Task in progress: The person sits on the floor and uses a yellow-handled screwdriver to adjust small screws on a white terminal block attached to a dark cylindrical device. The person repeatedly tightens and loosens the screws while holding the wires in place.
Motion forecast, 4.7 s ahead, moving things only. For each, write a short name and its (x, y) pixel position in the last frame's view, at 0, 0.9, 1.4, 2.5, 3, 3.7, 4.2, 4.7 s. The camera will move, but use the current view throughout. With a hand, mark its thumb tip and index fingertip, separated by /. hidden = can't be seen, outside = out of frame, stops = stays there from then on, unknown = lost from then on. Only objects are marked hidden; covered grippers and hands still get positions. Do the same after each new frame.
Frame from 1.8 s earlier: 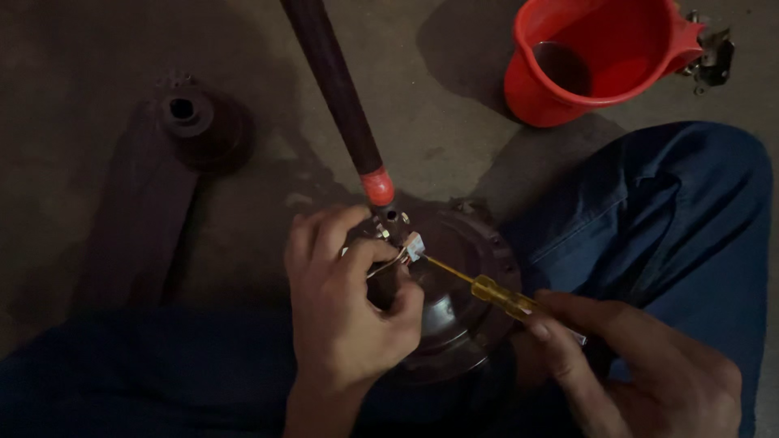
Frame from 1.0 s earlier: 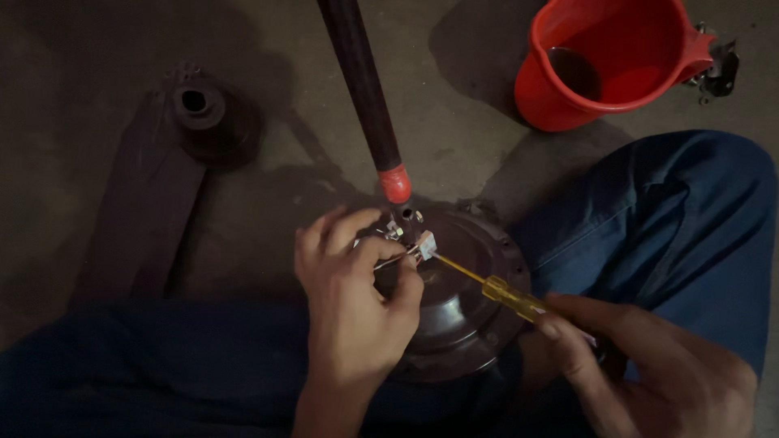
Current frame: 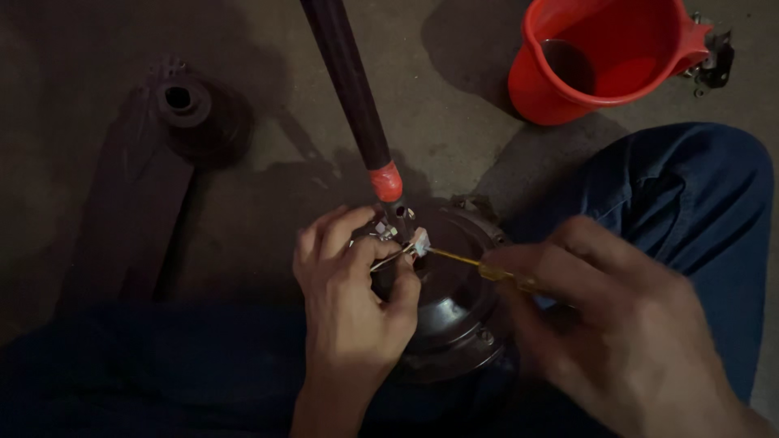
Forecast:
yellow-handled screwdriver: (502, 274) (500, 259) (511, 255) (511, 244) (510, 237) stops
bunch of thin wires: (389, 259) (391, 260) (394, 260) (396, 263) (400, 264) (399, 266) (398, 256) (410, 254)
left hand: (408, 270)/(394, 255) (410, 261)/(400, 249) (414, 260)/(400, 251) (416, 257)/(402, 249) (418, 257)/(403, 254) (421, 260)/(407, 252) (406, 265)/(395, 249) (412, 263)/(399, 254)
right hand: (510, 305)/(504, 262) (507, 286)/(501, 235) (514, 274)/(506, 240) (514, 267)/(505, 233) (512, 262)/(504, 223) (513, 260)/(505, 230) stops

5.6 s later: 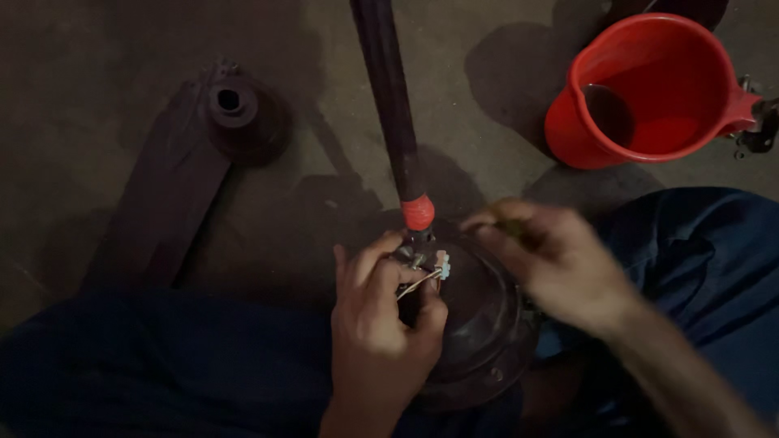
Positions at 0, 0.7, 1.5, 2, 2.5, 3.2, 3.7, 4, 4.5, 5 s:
yellow-handled screwdriver: (509, 226) (491, 257) (511, 254) (525, 310) (525, 311) (516, 308) (522, 295) (517, 304) (524, 294) (522, 299)
dark ceiling fan motor with rod: (458, 314) (444, 313) (442, 314) (447, 311) stops
right hand: (491, 245)/(477, 235) (452, 270)/(436, 249) (491, 287)/(468, 247) (532, 343)/(537, 304) (531, 332)/(536, 298) (519, 334)/(520, 295) (523, 324)/(548, 298) (513, 321)/(535, 290) (535, 323)/(554, 303) (518, 323)/(530, 288)

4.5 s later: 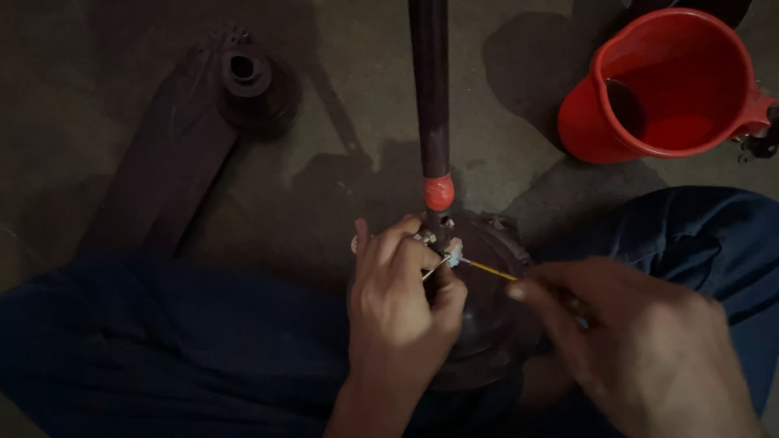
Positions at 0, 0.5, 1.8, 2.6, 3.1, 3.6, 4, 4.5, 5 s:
yellow-handled screwdriver: (528, 287) (531, 291) (531, 290) (580, 261) (502, 299) (512, 310) (482, 401) (566, 335) (578, 342)
dark ceiling fan motor with rod: (461, 301) (460, 299) (462, 301) (455, 307) (435, 313) (425, 314) (418, 313) stops
bunch of thin wires: (435, 269) (435, 267) (434, 270) (421, 274) (415, 299) (418, 313) (416, 334) (446, 326) (419, 329)
left hand: (444, 269)/(433, 265) (444, 272)/(430, 266) (446, 274)/(433, 269) (437, 280)/(429, 269) (420, 293)/(422, 276) (406, 311)/(427, 292) (430, 319)/(436, 315) (436, 324)/(447, 313) (425, 337)/(446, 315)
right hand: (540, 315)/(557, 296) (527, 314)/(539, 280) (523, 313)/(546, 290) (587, 288)/(609, 265) (455, 314)/(441, 270) (467, 309)/(479, 304) (465, 338)/(487, 328) (509, 330)/(513, 331) (530, 329)/(534, 311)

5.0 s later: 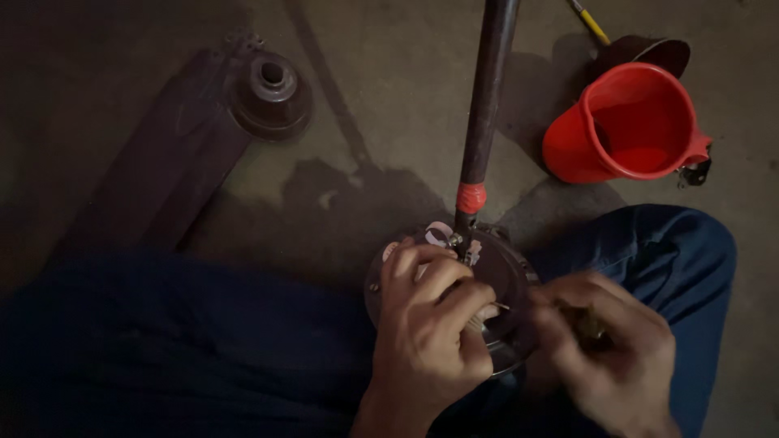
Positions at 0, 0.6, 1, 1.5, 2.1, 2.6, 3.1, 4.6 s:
yellow-handled screwdriver: (582, 322) (549, 301) (553, 281) (550, 275) (532, 276) (529, 265) (518, 244) (509, 230)
dark ceiling fan motor with rod: (455, 298) (458, 299) (455, 301) (461, 298) (469, 299) (478, 305) stops
bunch of thin wires: (497, 305) (494, 307) (479, 295) (473, 285) (484, 287) (504, 301) stops
left hand: (461, 325)/(483, 303) (461, 316)/(480, 300) (456, 267)/(426, 212) (477, 251)/(454, 227) (456, 237)/(448, 224) (474, 252)/(452, 230) (468, 247)/(457, 246) (476, 236)/(462, 240)
right hand: (543, 315)/(543, 301) (516, 309)/(510, 316) (528, 288)/(518, 313) (520, 292)/(517, 287) (500, 290)/(497, 284) (539, 278)/(507, 258) (523, 255)/(512, 238) (513, 232)/(504, 222)

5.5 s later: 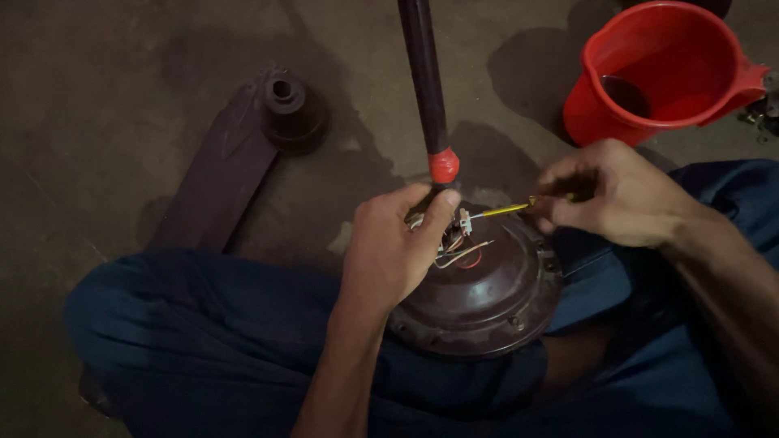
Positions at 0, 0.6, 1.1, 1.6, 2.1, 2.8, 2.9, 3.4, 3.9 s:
right hand: (546, 218)/(537, 212) (537, 211)/(530, 193) (542, 216)/(523, 193) (536, 219)/(522, 182) (533, 209)/(524, 191) (543, 212)/(526, 191) (535, 212)/(522, 191) (542, 210)/(533, 188) (534, 213)/(521, 186)

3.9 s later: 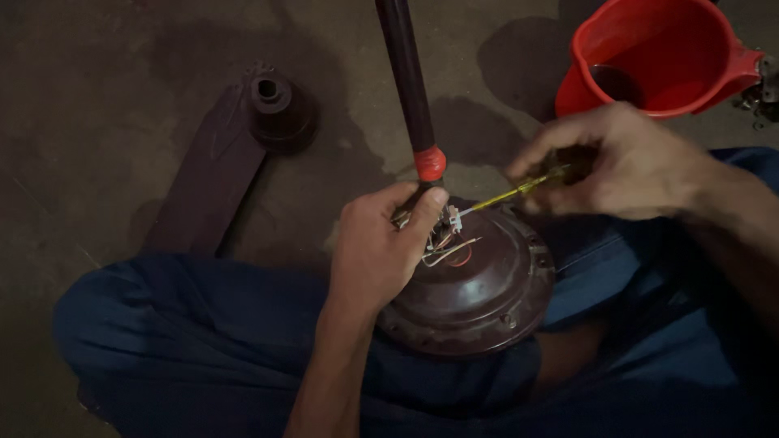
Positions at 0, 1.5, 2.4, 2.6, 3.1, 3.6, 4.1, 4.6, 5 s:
yellow-handled screwdriver: (528, 186) (530, 194) (535, 188) (562, 156) (582, 213) (583, 193) (542, 207) (530, 214) (526, 218)
dark ceiling fan motor with rod: (465, 277) (466, 280) (468, 281) (467, 281) (467, 288) (467, 290) (467, 292) stops
left hand: (442, 194)/(434, 221) (444, 195)/(438, 222) (446, 196)/(443, 216) (445, 197)/(445, 221) (449, 200)/(442, 220) (449, 203)/(447, 216) (448, 207)/(443, 230) (449, 210)/(440, 230) (449, 213)/(441, 228)
right hand: (528, 209)/(515, 182) (532, 212)/(519, 190) (531, 197)/(525, 181) (569, 165)/(556, 147) (526, 226)/(525, 231) (531, 190)/(536, 201) (491, 231)/(490, 226) (481, 236)/(475, 229) (481, 241)/(475, 234)

